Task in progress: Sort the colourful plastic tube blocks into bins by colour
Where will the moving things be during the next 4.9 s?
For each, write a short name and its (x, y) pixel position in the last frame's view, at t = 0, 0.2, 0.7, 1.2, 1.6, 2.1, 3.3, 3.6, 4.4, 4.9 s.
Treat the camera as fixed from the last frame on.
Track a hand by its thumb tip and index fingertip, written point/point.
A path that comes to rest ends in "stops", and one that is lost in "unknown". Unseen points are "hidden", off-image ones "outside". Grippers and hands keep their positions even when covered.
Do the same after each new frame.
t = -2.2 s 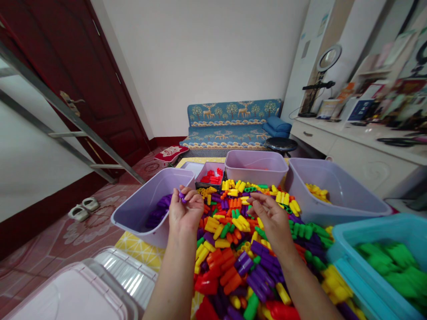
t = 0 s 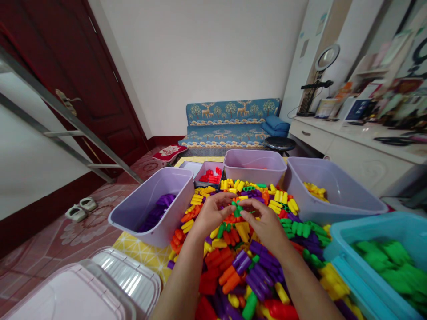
green tube block: (236, 209) (240, 208) (362, 195) hidden hidden hidden hidden hidden hidden hidden
purple tube block: hidden hidden hidden hidden hidden hidden (247, 207) (250, 208) (262, 198) hidden
left hand: (239, 208)/(238, 198) (241, 207)/(240, 199) (240, 209)/(240, 203) (238, 209)/(238, 202) (236, 214)/(238, 208) (237, 221)/(240, 210) (241, 207)/(240, 203) (244, 211)/(244, 203) (243, 210)/(242, 198) (228, 230)/(227, 210)
right hand: (242, 212)/(238, 204) (240, 215)/(238, 207) (340, 193)/(343, 190) (417, 224)/(400, 194) (271, 223)/(267, 211) (250, 227)/(244, 218) (247, 213)/(243, 199) (246, 211)/(245, 205) (260, 196)/(258, 195) (258, 237)/(253, 219)

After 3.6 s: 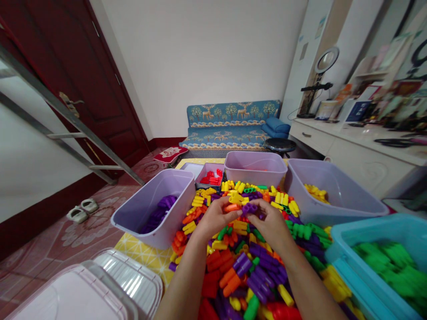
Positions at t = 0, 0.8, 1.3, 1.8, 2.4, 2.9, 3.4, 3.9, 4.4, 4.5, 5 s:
purple tube block: (251, 210) (263, 200) hidden hidden hidden hidden hidden hidden hidden hidden hidden
orange tube block: hidden hidden hidden hidden (234, 206) (244, 205) (254, 219) hidden hidden hidden hidden
left hand: (245, 213)/(244, 205) (244, 212)/(243, 200) (229, 232)/(229, 212) (231, 236)/(234, 214) (242, 207)/(241, 207) (244, 212)/(242, 217) (236, 211)/(236, 213) (228, 214)/(225, 209) (228, 237)/(230, 221) (233, 227)/(234, 219) (235, 210)/(238, 207)
right hand: (247, 213)/(246, 206) (260, 198)/(258, 196) (259, 239)/(254, 220) (240, 244)/(237, 214) (240, 217)/(237, 208) (248, 206)/(247, 201) (259, 214)/(257, 208) (258, 214)/(257, 207) (254, 234)/(247, 223) (254, 233)/(243, 222) (249, 212)/(247, 202)

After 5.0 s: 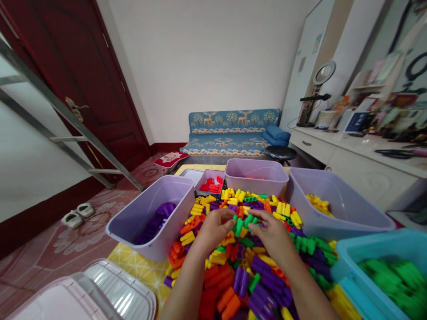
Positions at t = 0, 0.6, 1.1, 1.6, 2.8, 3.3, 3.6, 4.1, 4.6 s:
green tube block: (238, 226) (235, 221) (242, 218) (288, 201) hidden hidden hidden hidden hidden
orange tube block: hidden hidden hidden hidden (238, 223) (238, 214) (234, 216) (187, 192) (240, 217)
left hand: (235, 221)/(238, 217) (234, 217)/(234, 213) (242, 223)/(239, 213) (242, 220)/(241, 217) (241, 236)/(248, 215) (245, 223)/(236, 225) (245, 223)/(237, 222) (182, 189)/(187, 190) (248, 227)/(248, 210)
right hand: (249, 223)/(247, 212) outside/(397, 213) (244, 226)/(242, 215) (282, 204)/(282, 206) (245, 239)/(243, 229) (245, 232)/(242, 215) (244, 238)/(242, 216) (244, 231)/(241, 219) (240, 226)/(238, 213)

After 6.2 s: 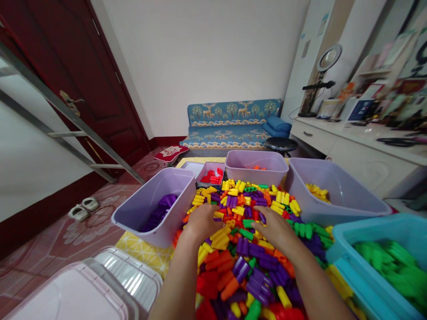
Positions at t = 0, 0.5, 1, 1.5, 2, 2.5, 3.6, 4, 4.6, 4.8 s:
yellow tube block: hidden hidden hidden hidden (248, 211) (288, 188) hidden hidden hidden hidden
yellow tube block: hidden hidden hidden hidden hidden (230, 200) (253, 205) (288, 183) hidden hidden
yellow tube block: hidden hidden hidden hidden hidden hidden (230, 202) (227, 197) (238, 206) (239, 206)
left hand: (223, 225)/(220, 210) (233, 227)/(239, 204) (226, 217)/(230, 204) (219, 198)/(216, 187) (227, 200)/(224, 189) (234, 203)/(232, 194) (234, 202)/(232, 192) (232, 201)/(229, 193) (238, 208)/(239, 201) (239, 209)/(240, 201)
right hand: (254, 223)/(253, 208) (249, 231)/(239, 210) (244, 228)/(234, 220) (230, 256)/(206, 250) (249, 215)/(244, 207) (289, 192)/(294, 187) (249, 206)/(247, 201) (283, 193)/(281, 187) (240, 212)/(239, 205) (240, 212)/(239, 207)

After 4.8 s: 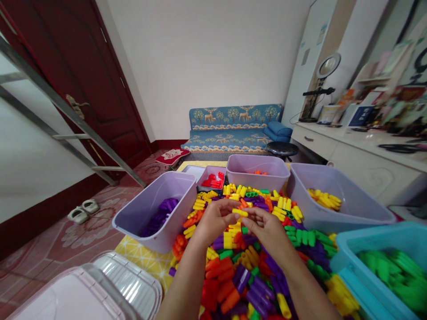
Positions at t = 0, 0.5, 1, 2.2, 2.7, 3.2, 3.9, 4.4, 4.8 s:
orange tube block: hidden hidden hidden (247, 216) (250, 213) (256, 223) hidden hidden hidden
left hand: (241, 215)/(241, 207) (245, 220)/(245, 212) (220, 217)/(224, 212) (247, 217)/(239, 202) (241, 213)/(236, 206) (235, 222)/(237, 215) (231, 206)/(231, 190) (255, 205)/(244, 193) (250, 228)/(248, 218)
right hand: (242, 219)/(241, 212) (245, 223)/(247, 223) (264, 206)/(262, 204) (247, 221)/(250, 196) (252, 216)/(248, 210) (259, 224)/(257, 220) (252, 223)/(251, 211) (253, 221)/(253, 210) (252, 223)/(253, 206)

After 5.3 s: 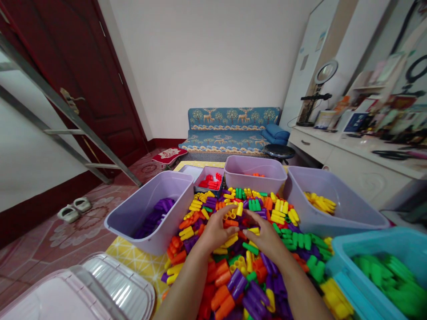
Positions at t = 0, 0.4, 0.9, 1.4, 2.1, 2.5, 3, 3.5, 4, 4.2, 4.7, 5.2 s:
yellow tube block: (240, 209) (246, 213) (260, 215) (292, 196) hidden hidden hidden hidden hidden hidden hidden hidden
yellow tube block: (231, 214) (232, 219) (226, 211) (226, 213) (228, 208) (229, 215) (242, 222) (245, 222) (259, 218) (262, 217) hidden hidden
left hand: (237, 228)/(237, 206) (234, 229)/(244, 211) (230, 216)/(231, 204) (233, 212)/(231, 208) (230, 212)/(230, 201) (239, 219)/(233, 209) (242, 239)/(250, 211) (240, 228)/(248, 211) (242, 222)/(248, 220) (240, 219)/(245, 217) (249, 231)/(249, 214) (250, 238)/(253, 217)
right hand: (245, 229)/(243, 209) (244, 219)/(244, 212) (263, 215)/(261, 213) (291, 202)/(295, 202) (264, 207)/(261, 203) (254, 233)/(256, 221) (248, 230)/(241, 218) (248, 225)/(245, 220) (261, 222)/(256, 216) (263, 217)/(262, 212) (257, 226)/(252, 208) (254, 228)/(248, 217)

